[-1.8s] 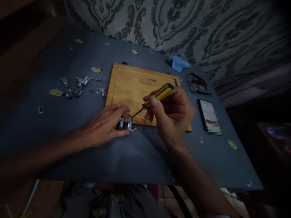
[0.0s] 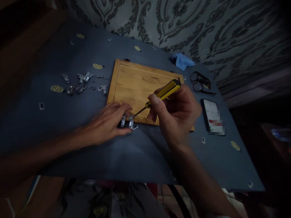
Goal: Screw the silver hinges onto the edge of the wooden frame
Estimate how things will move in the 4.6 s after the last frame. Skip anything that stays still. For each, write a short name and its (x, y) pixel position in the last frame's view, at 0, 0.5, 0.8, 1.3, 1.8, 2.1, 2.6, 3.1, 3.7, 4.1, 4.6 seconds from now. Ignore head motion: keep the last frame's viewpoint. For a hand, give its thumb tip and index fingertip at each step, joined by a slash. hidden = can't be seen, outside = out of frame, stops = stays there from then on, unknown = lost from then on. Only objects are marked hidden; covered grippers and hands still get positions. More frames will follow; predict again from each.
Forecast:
yellow and black screwdriver: (157, 98) (152, 100) (151, 100) (161, 98) (153, 101) (152, 100) (158, 101) (155, 101) (152, 102) (151, 104) (159, 101)
right hand: (148, 94)/(161, 101) (141, 99)/(149, 98) (142, 100)/(145, 96) (151, 94)/(161, 101) (143, 97)/(155, 103) (145, 99)/(147, 95) (150, 96)/(161, 101) (146, 97)/(159, 104) (139, 103)/(147, 97) (137, 106)/(150, 105) (151, 95)/(165, 104)

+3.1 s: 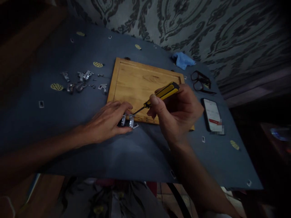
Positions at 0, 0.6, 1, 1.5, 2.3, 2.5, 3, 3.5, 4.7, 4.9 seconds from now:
yellow and black screwdriver: (156, 99) (153, 100) (152, 102) (161, 99) (154, 100) (153, 100) (163, 99) (155, 100) stops
right hand: (147, 95)/(161, 102) (140, 101)/(149, 95) (138, 104)/(151, 104) (152, 93)/(166, 102) (145, 98)/(153, 96) (148, 97)/(148, 95) (160, 90)/(167, 99) (149, 94)/(159, 102) (154, 93)/(162, 103) (152, 94)/(161, 103)

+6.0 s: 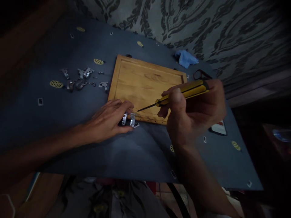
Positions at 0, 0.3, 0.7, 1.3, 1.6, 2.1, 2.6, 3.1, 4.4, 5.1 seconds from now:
yellow and black screwdriver: (173, 97) (161, 100) (158, 100) (157, 101) (158, 100) (160, 100) (157, 99) (156, 99) stops
right hand: (169, 89)/(178, 98) (156, 92)/(166, 100) (151, 94)/(162, 101) (152, 94)/(157, 95) (155, 94)/(164, 98) (156, 92)/(165, 98) (153, 95)/(154, 90) (152, 96)/(152, 89) (149, 97)/(155, 95) (143, 99)/(159, 105)

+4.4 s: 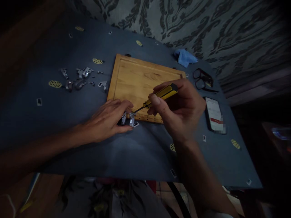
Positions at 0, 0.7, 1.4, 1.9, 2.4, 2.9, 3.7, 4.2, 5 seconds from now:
yellow and black screwdriver: (156, 99) (154, 100) (179, 94) (160, 98) (157, 99) (170, 97) (157, 99) stops
left hand: (131, 126)/(133, 111) (131, 127)/(133, 112) (130, 126)/(133, 111) (131, 126)/(133, 111) (131, 127)/(133, 111) (131, 126)/(133, 112) (131, 127)/(132, 112) (128, 132)/(130, 104) (127, 130)/(132, 106)
right hand: (148, 96)/(154, 94) (142, 98)/(158, 104) (179, 86)/(178, 96) (155, 90)/(165, 102) (150, 93)/(160, 104) (163, 89)/(171, 102) (151, 92)/(159, 103) (150, 93)/(157, 102) (150, 92)/(160, 106)

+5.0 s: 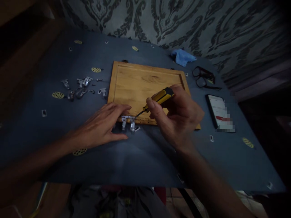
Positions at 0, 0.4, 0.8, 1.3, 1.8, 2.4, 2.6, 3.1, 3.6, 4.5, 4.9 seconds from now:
yellow and black screwdriver: (155, 103) (155, 102) (155, 103) (155, 102) (153, 102) (164, 91) (159, 86) (138, 81) stops
left hand: (128, 135)/(132, 111) (128, 132)/(130, 109) (131, 134)/(133, 112) (132, 132)/(134, 113) (132, 132)/(133, 113) (131, 130)/(134, 114) (132, 130)/(133, 115) (134, 135)/(133, 116) (135, 136)/(130, 118) stops
right hand: (145, 98)/(157, 110) (145, 98)/(156, 109) (144, 98)/(158, 110) (145, 98)/(157, 108) (145, 101)/(153, 110) (164, 91)/(162, 92) (167, 82)/(166, 83) (146, 89)/(147, 94) (99, 82)/(100, 78) (100, 85)/(99, 78) (100, 85)/(100, 79)

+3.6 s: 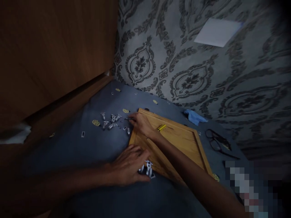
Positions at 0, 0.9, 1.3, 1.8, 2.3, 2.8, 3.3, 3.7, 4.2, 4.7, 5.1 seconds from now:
small metal screw: hidden hidden hidden hidden hidden (154, 152) (154, 152) (154, 152) (154, 152) (155, 158) (156, 164)
left hand: (150, 183)/(148, 162) (149, 182)/(147, 163) (149, 182)/(146, 163) (149, 182)/(147, 164) (147, 177)/(150, 162) stops
right hand: (126, 120)/(127, 116) (125, 121)/(126, 116) (125, 122)/(126, 117) (136, 127)/(137, 123) (160, 154)/(157, 151) (159, 157)/(159, 154) (155, 153)/(150, 154) (156, 153)/(153, 155) (161, 154)/(157, 153) (158, 154)/(154, 158) (158, 165)/(158, 163)

